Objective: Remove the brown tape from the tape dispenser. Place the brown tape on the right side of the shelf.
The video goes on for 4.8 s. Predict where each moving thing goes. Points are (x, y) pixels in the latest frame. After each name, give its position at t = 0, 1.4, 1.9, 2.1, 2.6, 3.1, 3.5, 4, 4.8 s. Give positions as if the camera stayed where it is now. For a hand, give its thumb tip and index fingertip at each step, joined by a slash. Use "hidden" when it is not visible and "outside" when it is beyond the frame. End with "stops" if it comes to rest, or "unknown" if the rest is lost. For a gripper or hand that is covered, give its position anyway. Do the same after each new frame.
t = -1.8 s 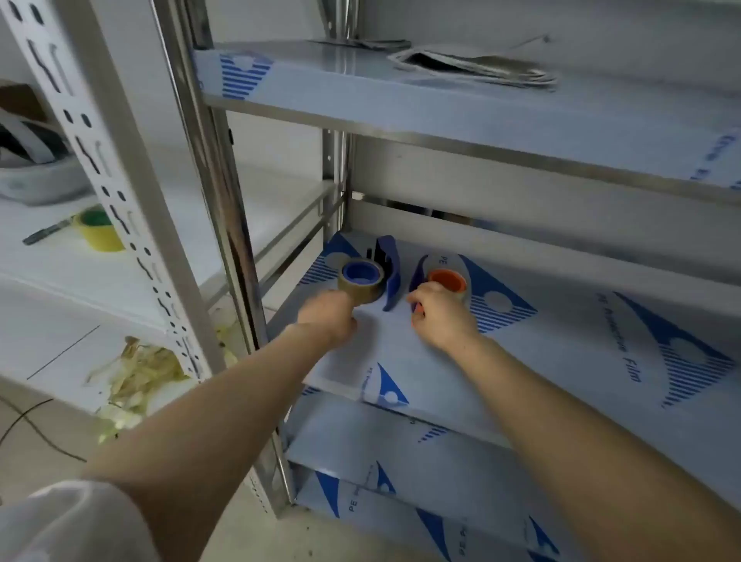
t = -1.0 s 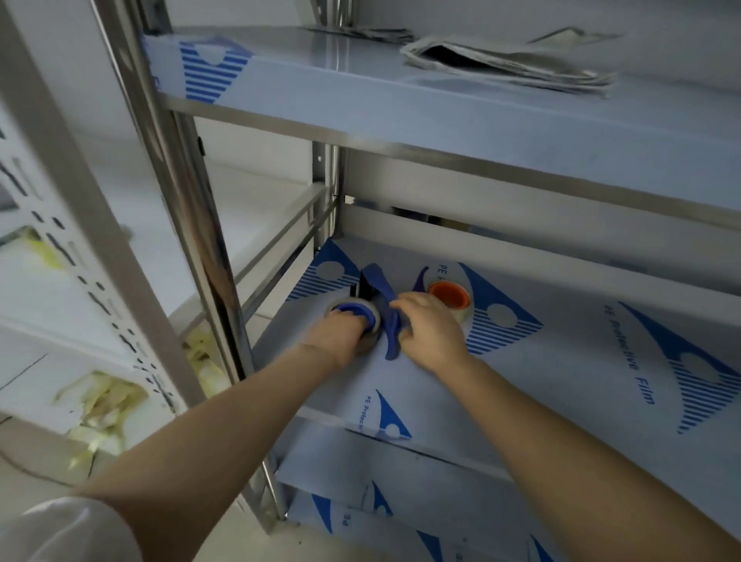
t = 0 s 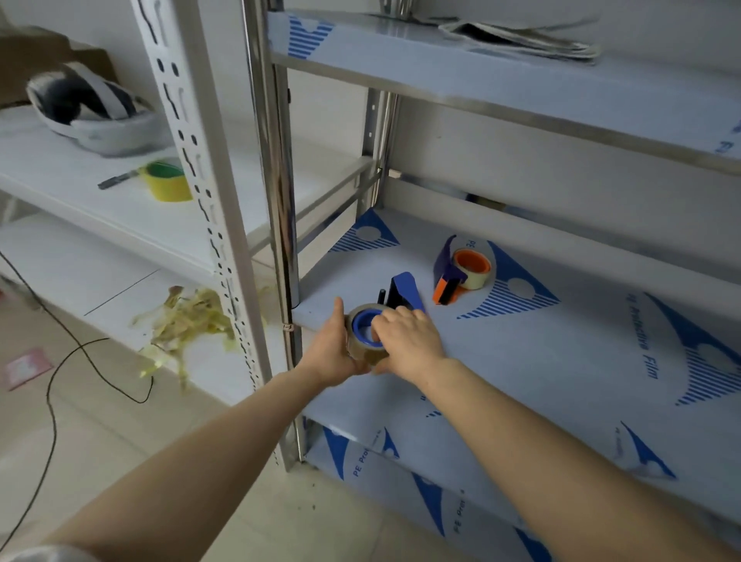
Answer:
brown tape roll: (366, 333) (426, 267) (699, 397) (717, 422) outside outside outside outside outside
blue tape dispenser: (394, 305) (391, 314) (371, 305) stops
left hand: (374, 369)/(335, 295) (372, 311)/(362, 264) (623, 383)/(645, 343) (608, 383)/(631, 356) outside outside outside outside outside
right hand: (373, 363)/(377, 326) (424, 290)/(433, 275) (681, 422)/(680, 398) (702, 444)/(697, 414) outside outside outside outside outside

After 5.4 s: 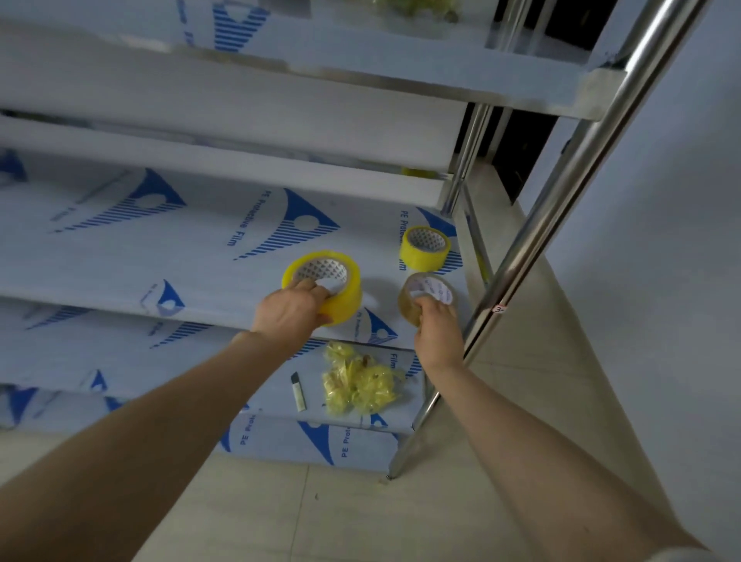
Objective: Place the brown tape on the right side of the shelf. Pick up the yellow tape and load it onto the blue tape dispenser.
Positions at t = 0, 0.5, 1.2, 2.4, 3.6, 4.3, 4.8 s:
large yellow tape roll: (323, 285) (343, 289) (236, 277) outside outside outside outside
left hand: (331, 310)/(327, 283) (349, 312)/(344, 288) (175, 302)/(156, 254) outside outside outside outside
right hand: (428, 327)/(420, 299) (421, 320)/(420, 286) (251, 271)/(256, 277) outside outside outside outside

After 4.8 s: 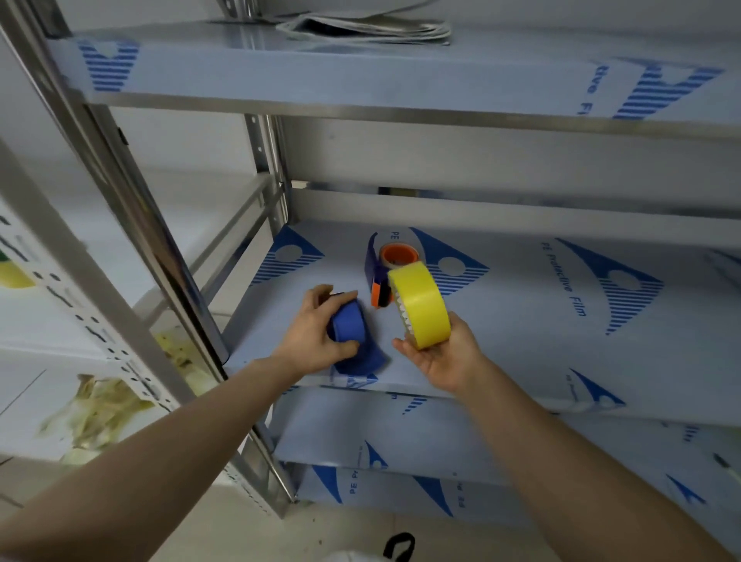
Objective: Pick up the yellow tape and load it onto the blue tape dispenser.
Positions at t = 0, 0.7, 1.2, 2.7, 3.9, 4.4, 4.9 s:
blue tape dispenser: (354, 336) (349, 334) (350, 330) (343, 319) (346, 319) (344, 318) (351, 314)
large yellow tape roll: (418, 305) (378, 313) (361, 303) (336, 316) (339, 317) (337, 315) (349, 323)
left hand: (363, 349)/(352, 295) (346, 350)/(315, 301) (327, 306)/(336, 301) (338, 305)/(347, 308) (336, 306)/(345, 309) (334, 310)/(345, 306) (349, 338)/(356, 317)
right hand: (431, 311)/(405, 328) (393, 330)/(380, 340) (378, 319)/(369, 327) (338, 305)/(331, 304) (346, 303)/(343, 304) (341, 318)/(345, 304) (352, 296)/(352, 300)

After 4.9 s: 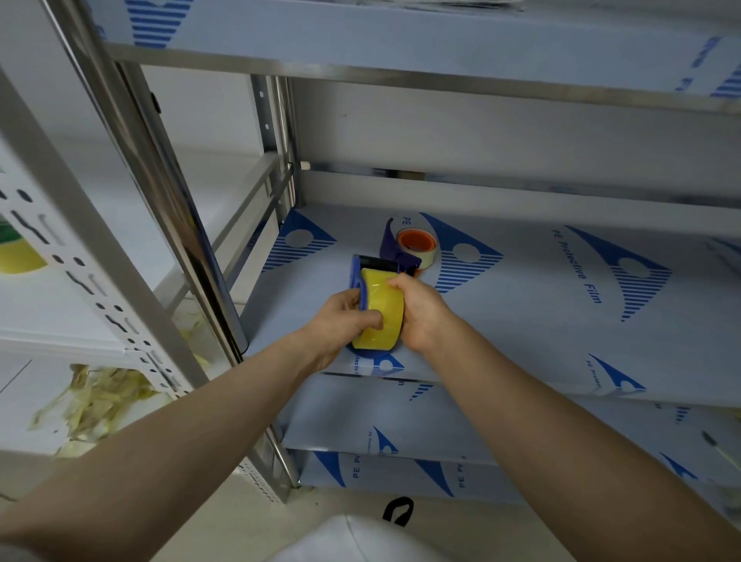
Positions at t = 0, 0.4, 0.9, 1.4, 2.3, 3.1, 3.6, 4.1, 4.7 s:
blue tape dispenser: (373, 301) (371, 305) (371, 306) (368, 307) (365, 330) (367, 334) (360, 334) (362, 312) (359, 301)
large yellow tape roll: (379, 311) (376, 312) (373, 310) (372, 305) (366, 318) (366, 325) (358, 327) (361, 319) (367, 319)
left hand: (381, 326)/(387, 305) (374, 276)/(380, 292) (370, 290)/(377, 298) (367, 287)/(382, 293) (385, 297)/(380, 306) (389, 333)/(380, 316) (375, 332)/(369, 315) (367, 341)/(369, 325) (380, 353)/(376, 327)
right hand: (381, 282)/(378, 287) (381, 294)/(379, 288) (374, 306)/(372, 294) (374, 298)/(375, 290) (383, 269)/(387, 266) (393, 256)/(392, 257) (402, 259)/(404, 256) (390, 253)/(387, 258) (400, 271)/(396, 274)

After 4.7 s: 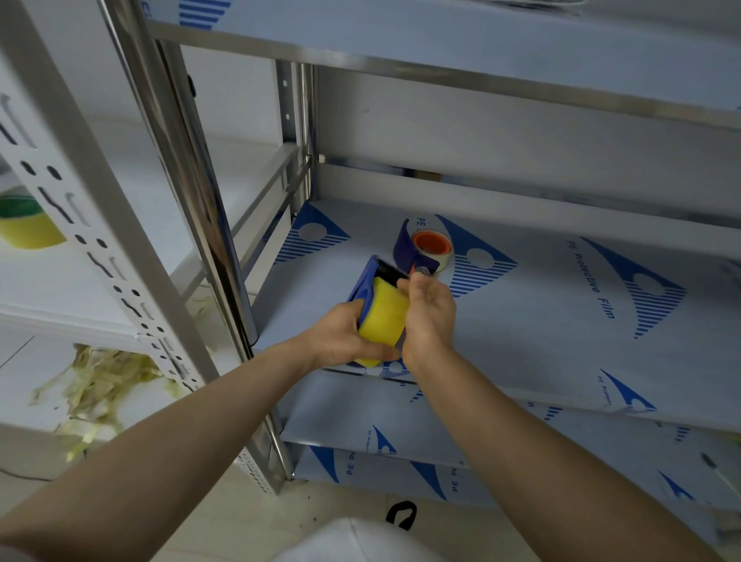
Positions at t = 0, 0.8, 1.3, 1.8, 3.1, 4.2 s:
blue tape dispenser: (375, 301) (379, 306) (378, 319) (385, 311) (377, 309) (372, 313)
large yellow tape roll: (382, 320) (378, 319) (374, 324) (386, 332) (373, 330) (371, 337)
left hand: (394, 355)/(390, 328) (399, 325)/(384, 329) (397, 322)/(378, 327) (419, 342)/(379, 345) (394, 329)/(365, 337) (394, 332)/(353, 345)
right hand: (418, 273)/(413, 276) (437, 245)/(438, 249) (444, 248)/(443, 248) (426, 291)/(440, 280) (433, 273)/(449, 259) (425, 268)/(428, 263)

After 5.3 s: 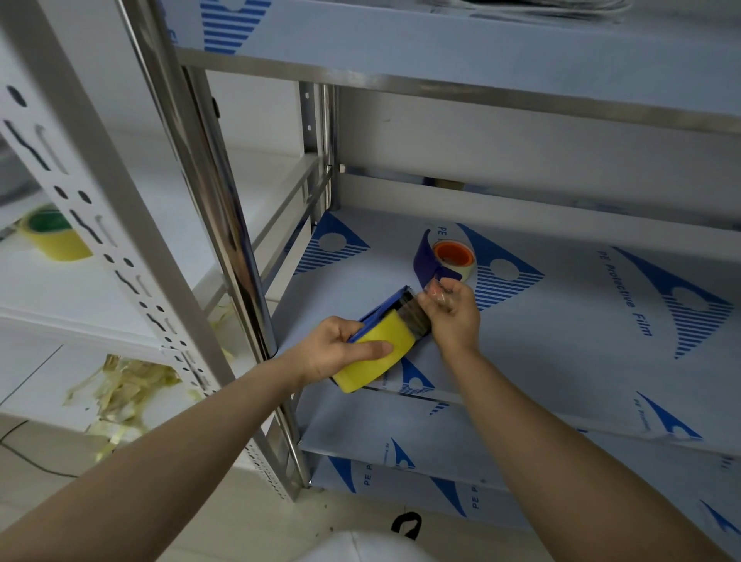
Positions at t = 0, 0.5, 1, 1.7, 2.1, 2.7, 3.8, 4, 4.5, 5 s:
blue tape dispenser: (383, 328) (376, 306) (353, 302) (350, 297) (351, 297) (349, 299) (360, 298) (366, 296) (372, 291) (366, 286)
large yellow tape roll: (374, 351) (368, 332) (357, 333) (355, 330) (350, 332) (348, 335) (351, 332) (358, 333) (356, 324) (351, 318)
left hand: (396, 354)/(381, 358) (369, 351)/(367, 323) (357, 367)/(360, 340) (365, 323)/(360, 319) (367, 322)/(362, 314) (362, 306)/(361, 317) (388, 304)/(371, 318) (393, 331)/(378, 327) (383, 296)/(379, 316) (382, 296)/(373, 313)
right hand: (421, 295)/(438, 281) (418, 264)/(433, 248) (367, 253)/(376, 225) (386, 272)/(397, 254) (376, 298)/(403, 264) (373, 292)/(390, 262) (361, 245)/(376, 237) (379, 231)/(395, 226) (392, 214)/(404, 211) (382, 218)/(390, 220)

